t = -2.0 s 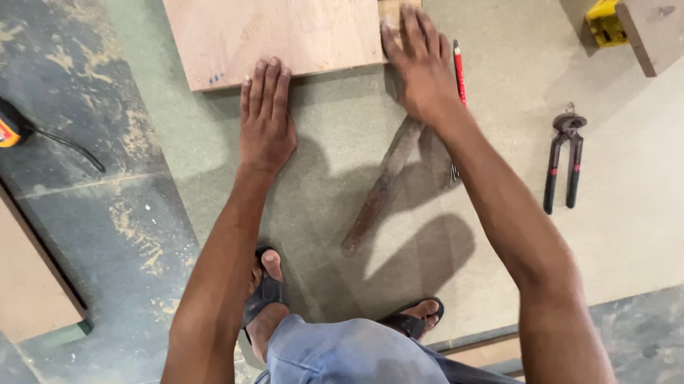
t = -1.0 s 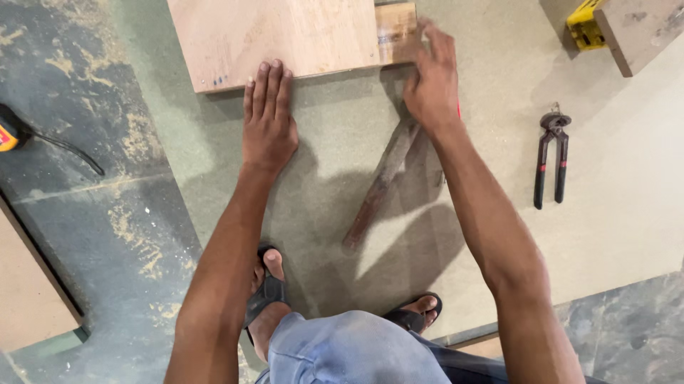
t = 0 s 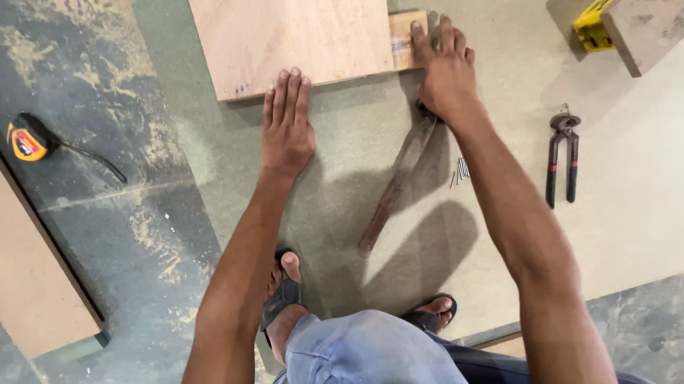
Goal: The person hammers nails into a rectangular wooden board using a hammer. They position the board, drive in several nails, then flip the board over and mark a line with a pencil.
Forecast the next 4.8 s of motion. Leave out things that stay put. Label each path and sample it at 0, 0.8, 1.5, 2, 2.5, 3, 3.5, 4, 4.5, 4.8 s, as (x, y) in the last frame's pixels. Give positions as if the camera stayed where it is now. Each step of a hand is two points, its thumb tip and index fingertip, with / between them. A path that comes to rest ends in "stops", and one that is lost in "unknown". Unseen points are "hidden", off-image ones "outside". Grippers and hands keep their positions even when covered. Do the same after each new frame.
left hand: (296, 113)/(303, 76) (297, 117)/(303, 79) (255, 135)/(230, 101) (246, 133)/(228, 99) (243, 135)/(224, 100) (242, 135)/(219, 101) (233, 136)/(214, 101) (238, 147)/(227, 113) (239, 148)/(224, 116) (252, 147)/(240, 125)
right hand: (437, 77)/(419, 25) (439, 84)/(429, 39) (348, 98)/(387, 78) (318, 101)/(362, 82) (296, 119)/(331, 86) (275, 131)/(304, 94) (289, 137)/(299, 99) (300, 91)/(330, 77) (324, 78)/(313, 78) (250, 99)/(256, 97)

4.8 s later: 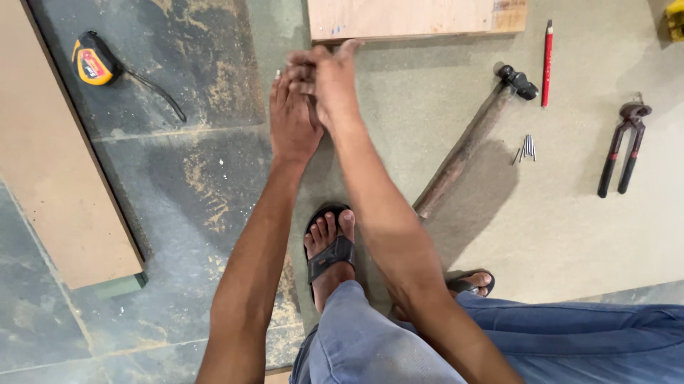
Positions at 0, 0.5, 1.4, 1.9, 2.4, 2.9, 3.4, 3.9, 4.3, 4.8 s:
left hand: (313, 101)/(304, 74) (287, 96)/(261, 59) (303, 79)/(278, 42) (315, 73)/(293, 32) (309, 74)/(289, 36) (308, 70)/(290, 30) (310, 74)/(292, 34) stops
right hand: (327, 45)/(329, 44) (331, 78)/(326, 52) (419, 41)/(412, 40) (320, 59)/(318, 54) (385, 28)/(357, 39) (411, 47)/(436, 43) (434, 56)/(452, 42) (412, 12)/(403, 8) (405, 47)/(427, 40) (409, 37)/(446, 34)

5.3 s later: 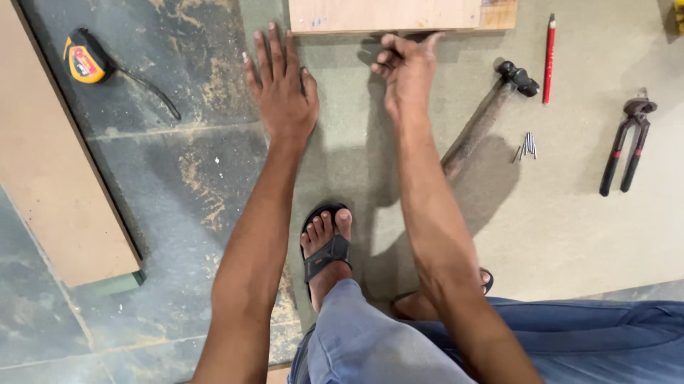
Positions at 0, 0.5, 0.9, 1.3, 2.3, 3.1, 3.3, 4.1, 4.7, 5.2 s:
ball-peen hammer with wooden handle: (474, 132) (474, 132) (474, 132) (474, 132) (474, 132) (486, 141) (483, 145) (629, 126) (552, 45) (554, 28)
small steel nail: hidden hidden hidden hidden hidden hidden hidden (523, 140) outside outside
left hand: (303, 74)/(286, 36) (309, 70)/(287, 32) (307, 84)/(285, 51) (297, 76)/(279, 42) (304, 77)/(286, 39) (369, 93)/(366, 74) (462, 86)/(471, 73) (514, 141)/(516, 139) outside outside
right hand: (404, 38)/(397, 33) (343, 32)/(318, 39) (290, 34)/(274, 38) (338, 62)/(346, 48) (435, 11)/(432, 6) (453, 132)/(517, 105) (464, 117)/(497, 102) (587, 125)/(641, 105) (508, 73)/(508, 76) (513, 68)/(527, 57)

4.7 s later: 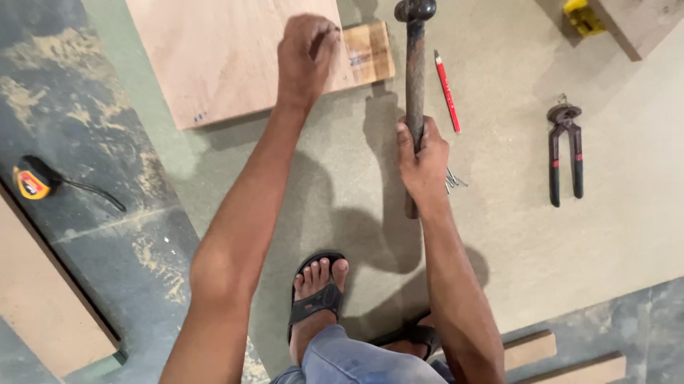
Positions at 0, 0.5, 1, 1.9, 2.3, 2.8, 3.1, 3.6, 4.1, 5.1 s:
ball-peen hammer with wooden handle: (415, 101) (404, 95) (401, 82) (436, 73) (450, 84) (480, 130) (519, 157) (508, 157) (354, 116) (263, 121)
small steel nail: (338, 30) (331, 31) (334, 33) (337, 35) (335, 42) hidden hidden hidden hidden (312, 56)
small steel nail: hidden hidden hidden hidden hidden hidden hidden (456, 165) (235, 113) (188, 85)
left hand: (335, 35)/(328, 33) (333, 37)/(327, 36) (336, 41)/(329, 38) (335, 44)/(330, 42) (330, 48)/(328, 45) (364, 95)/(366, 87) (429, 170)/(437, 169) (452, 168)/(451, 166) (227, 120)/(221, 114) (176, 94)/(168, 92)
right hand: (399, 126)/(403, 126) (395, 125)/(407, 111) (396, 115)/(409, 103) (410, 101)/(426, 86) (418, 112)/(429, 106) (466, 130)/(471, 136) (507, 151)/(507, 158) (497, 159)/(496, 163) (351, 140)/(355, 140) (267, 150)/(277, 146)

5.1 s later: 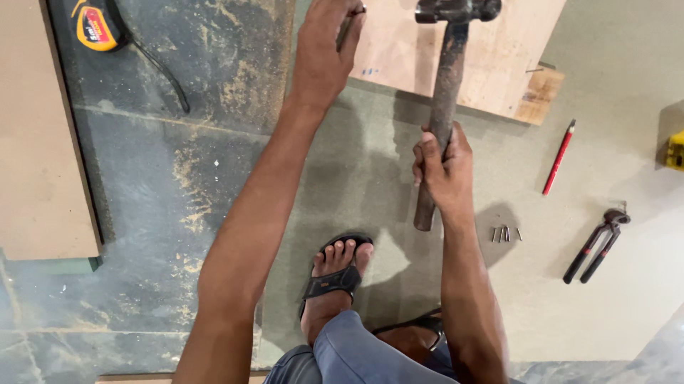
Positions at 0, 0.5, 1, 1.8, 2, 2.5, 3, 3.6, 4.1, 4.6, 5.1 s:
ball-peen hammer with wooden handle: (442, 105) (433, 110) (422, 95) (521, 113) (397, 103) (396, 104) (488, 154) (597, 235) (541, 178) (514, 170) (491, 164)
small steel nail: (361, 10) (360, 13) (361, 20) (359, 21) (357, 28) (360, 19) (371, 8) stops
small steel nail: hidden hidden hidden hidden hidden hidden hidden (500, 224) (459, 74) (447, 56) (448, 60)
left hand: (362, 18)/(356, 11) (356, 20)/(355, 10) (356, 26)/(354, 18) (355, 25)/(353, 17) (355, 26)/(352, 18) (353, 23)/(351, 17) (432, 133)/(441, 117) (494, 236)/(502, 222) (468, 88)/(468, 85) (455, 64)/(455, 61) (454, 70)/(454, 66)
right hand: (426, 134)/(426, 131) (420, 141)/(421, 137) (414, 133)/(429, 127) (445, 162)/(457, 152) (392, 131)/(411, 117) (388, 126)/(401, 123) (470, 171)/(479, 170) (569, 239)/(564, 239) (515, 192)/(511, 191) (492, 187)/(490, 186) (472, 184)/(477, 182)

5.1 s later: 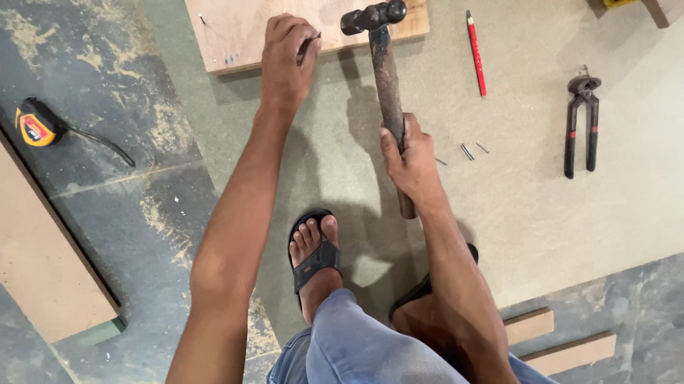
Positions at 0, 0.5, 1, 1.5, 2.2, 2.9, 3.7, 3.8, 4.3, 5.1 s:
ball-peen hammer with wooden handle: (391, 105) (374, 103) (375, 107) (364, 110) (529, 116) (393, 82) (357, 103) (347, 104) (327, 85) (324, 90)
small steel nail: (440, 161) (440, 161) (440, 161) (440, 161) (456, 159) (265, 57) (248, 48) (250, 48) (245, 44) hidden
left hand: (320, 40)/(316, 37) (319, 44)/(316, 39) (319, 47)/(314, 42) (289, 85)/(296, 60) (440, 167)/(445, 160) (273, 56)/(274, 48) (266, 50)/(260, 47) (266, 50)/(260, 47) (265, 48)/(260, 47) (249, 106)/(251, 64)
right hand: (384, 131)/(390, 128) (374, 123)/(387, 116) (370, 124)/(384, 112) (359, 129)/(374, 117) (516, 108)/(516, 117) (379, 101)/(385, 105) (350, 124)/(359, 122) (345, 126)/(354, 122) (331, 121)/(344, 104) (323, 114)/(340, 100)

